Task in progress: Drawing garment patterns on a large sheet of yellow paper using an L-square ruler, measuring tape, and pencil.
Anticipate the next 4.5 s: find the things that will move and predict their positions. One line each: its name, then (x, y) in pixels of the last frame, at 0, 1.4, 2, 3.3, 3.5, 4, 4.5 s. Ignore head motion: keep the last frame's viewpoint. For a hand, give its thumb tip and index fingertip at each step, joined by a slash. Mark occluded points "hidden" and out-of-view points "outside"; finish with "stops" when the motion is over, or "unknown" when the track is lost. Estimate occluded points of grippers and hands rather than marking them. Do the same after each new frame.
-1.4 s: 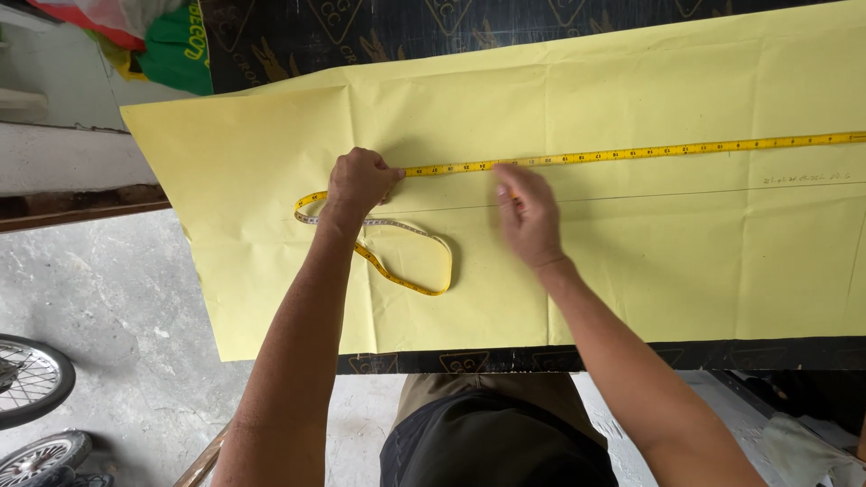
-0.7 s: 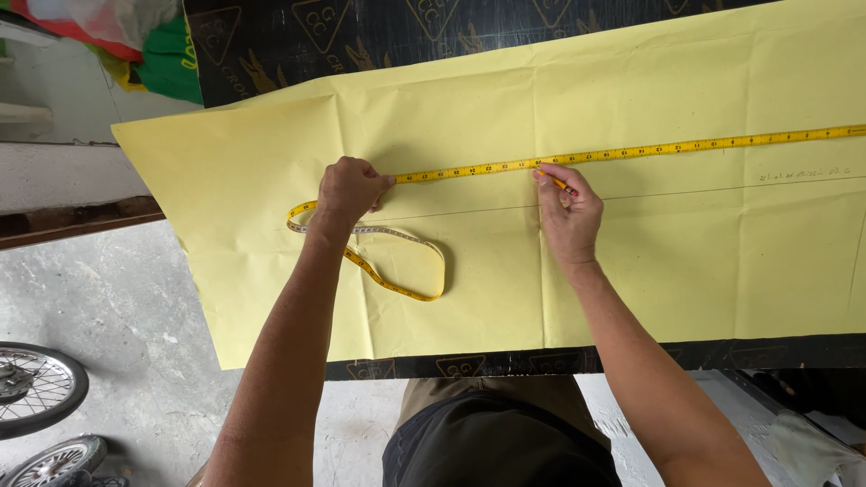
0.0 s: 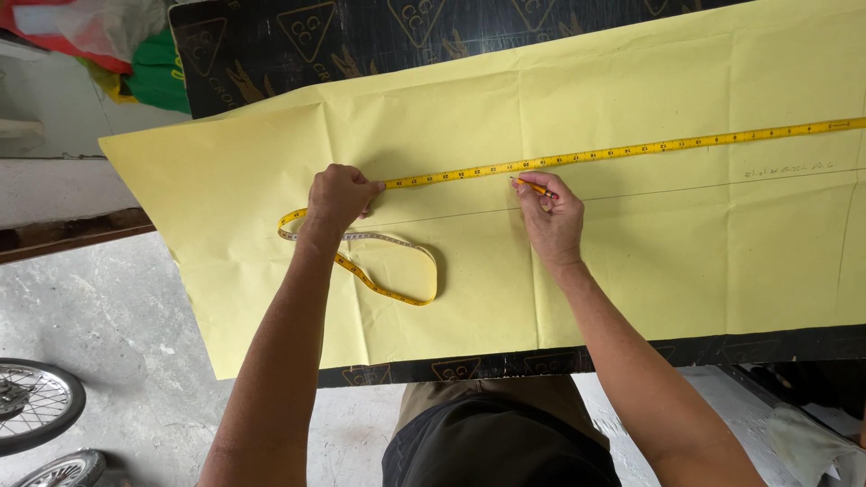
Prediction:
yellow measuring tape: (419, 180) (364, 189) (369, 193) (432, 177) (399, 179) (388, 179) (382, 178)
orange pencil: (536, 188) (466, 199) (467, 210) (382, 231) (332, 207) (295, 199) (289, 203)
left hand: (379, 189)/(372, 197) (233, 204)/(226, 215) (241, 203)/(230, 213) (256, 197)/(253, 204) (250, 198)/(244, 203) stops
right hand: (520, 187)/(518, 175) (463, 201)/(454, 187) (463, 203)/(454, 190) (369, 231)/(366, 219) (319, 210)/(318, 197) (285, 194)/(279, 194) (284, 197)/(276, 203)

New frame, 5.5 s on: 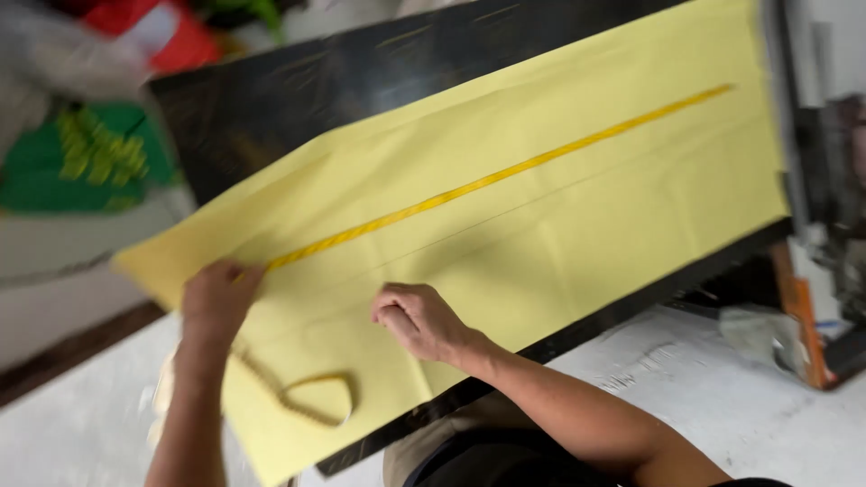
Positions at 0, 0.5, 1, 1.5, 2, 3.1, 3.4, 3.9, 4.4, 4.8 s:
yellow measuring tape: (426, 204) (424, 210) (507, 186) (590, 224) (636, 212) (570, 234) (518, 248) (504, 253) (507, 252) (493, 256)
orange pencil: (621, 170) (729, 139) (724, 88) (767, 163) (763, 167) (766, 159) (740, 193) (687, 206) (688, 206) (679, 216)
left hand: (264, 270)/(248, 275) (348, 222)/(341, 215) (561, 151)/(558, 151) (611, 236)/(601, 239) (622, 230)/(611, 237) (620, 225)/(621, 234) (604, 230)/(594, 235) (592, 234)/(588, 238) (591, 234)/(590, 236) (592, 234)/(581, 234)
right hand: (380, 307)/(377, 321) (722, 131)/(717, 141) (703, 97)/(717, 95) (750, 167)/(756, 161) (749, 166)/(755, 163) (750, 157)/(756, 152) (770, 162)/(718, 188) (674, 207)/(674, 202) (677, 205)/(676, 204) (678, 223)/(669, 216)

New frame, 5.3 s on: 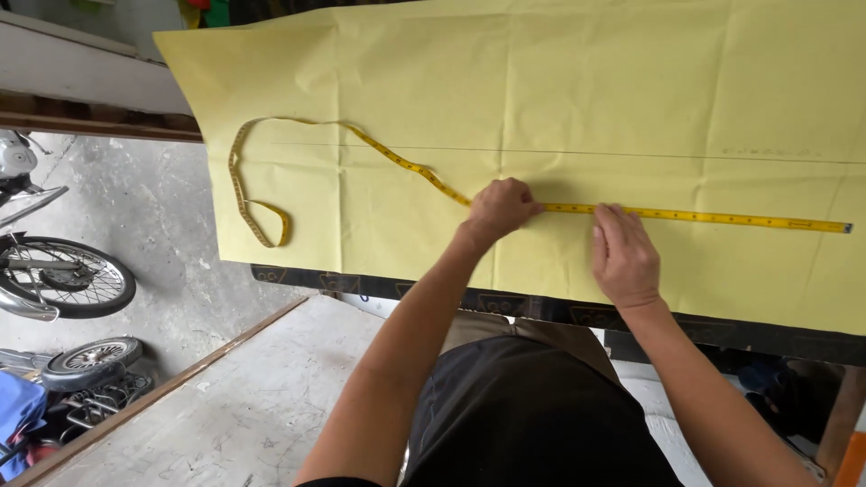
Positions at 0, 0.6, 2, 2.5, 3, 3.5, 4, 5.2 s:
yellow measuring tape: (419, 169) (408, 200) (414, 192) (400, 194) (383, 193) (379, 193) (375, 191) (315, 192)
orange pencil: (632, 236) (591, 240) hidden (485, 191) (300, 199) (294, 199) (265, 192) hidden
left hand: (539, 208)/(531, 209) (386, 199)/(382, 208) (279, 187)/(272, 185) (282, 187)/(277, 185) (277, 187)/(274, 187) (277, 187)/(273, 188) (275, 185)/(271, 187) (198, 178)/(183, 170)

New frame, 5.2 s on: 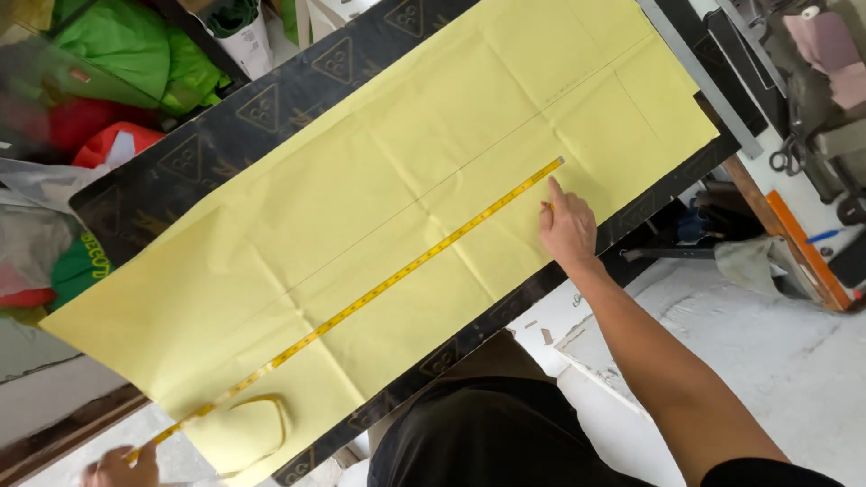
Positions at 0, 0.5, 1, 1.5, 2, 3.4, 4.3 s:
yellow measuring tape: (277, 361) (346, 307) (378, 283) (384, 282) (348, 310) (311, 347) (311, 348)
orange pencil: hidden (555, 184) (558, 181) (561, 181) (554, 182) (459, 244) hidden
left hand: (152, 439)/(130, 445) (458, 246)/(447, 243) (451, 242)/(442, 244) (453, 240)/(445, 243) (436, 252)/(425, 261) (424, 260)/(419, 269) (424, 263)/(420, 267)
right hand: (546, 205)/(554, 177) (553, 188)/(551, 161) (557, 186)/(556, 159) (558, 184)/(559, 157) (555, 188)/(550, 159) (448, 240)/(437, 235) (435, 250)/(435, 254)

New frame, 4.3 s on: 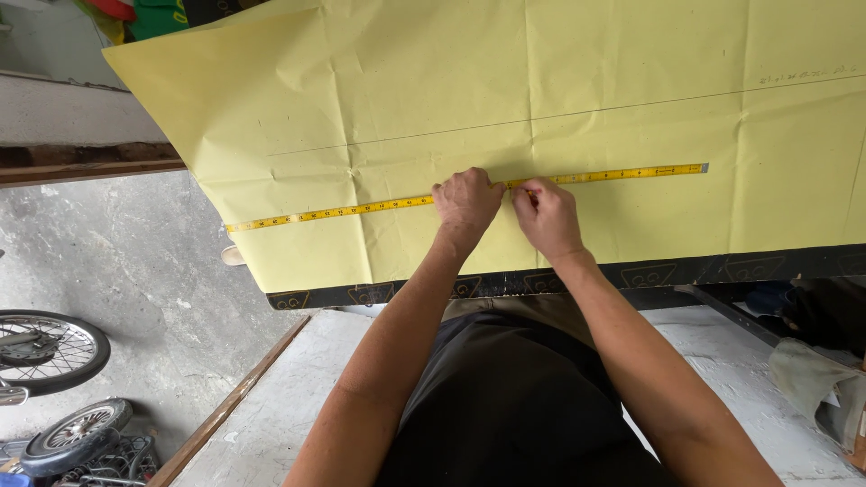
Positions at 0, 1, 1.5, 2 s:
yellow measuring tape: (345, 211) (464, 89) (488, 75) (486, 80)
left hand: (497, 191)/(489, 193) (498, 91)/(481, 92) stops
right hand: (518, 187)/(516, 190) (704, 87)/(702, 98) (696, 90)/(696, 97) (696, 90)/(696, 98)

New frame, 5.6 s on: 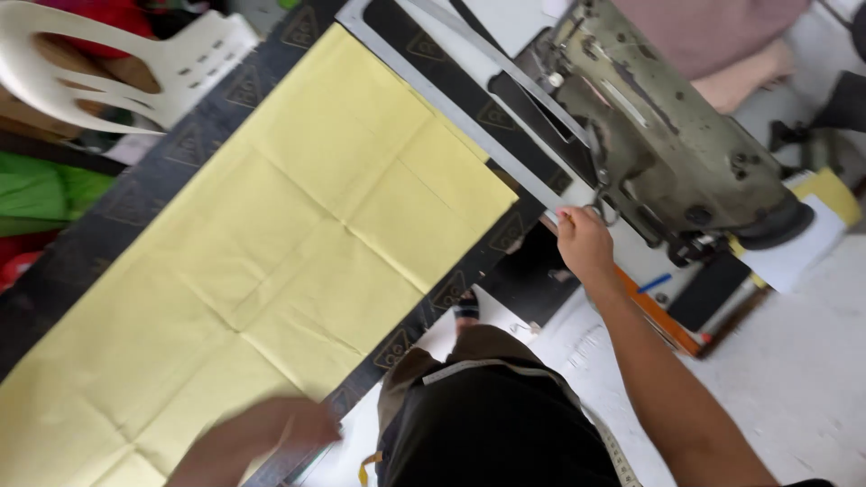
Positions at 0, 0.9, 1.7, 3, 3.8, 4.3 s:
orange pencil: hidden (544, 191) hidden (475, 331) (386, 245) (278, 178)
metal L-square ruler: (426, 92) (438, 91) (411, 126) (307, 234) (307, 232) (305, 226)
left hand: (319, 462)/(337, 443) (322, 343)/(308, 335) (286, 299)/(272, 289) (317, 240)/(283, 209) stops
right hand: (565, 220)/(558, 214) (533, 212)/(554, 194) (496, 316)/(480, 322) (477, 313)/(465, 320) (384, 248)/(383, 242) (276, 181)/(273, 178)

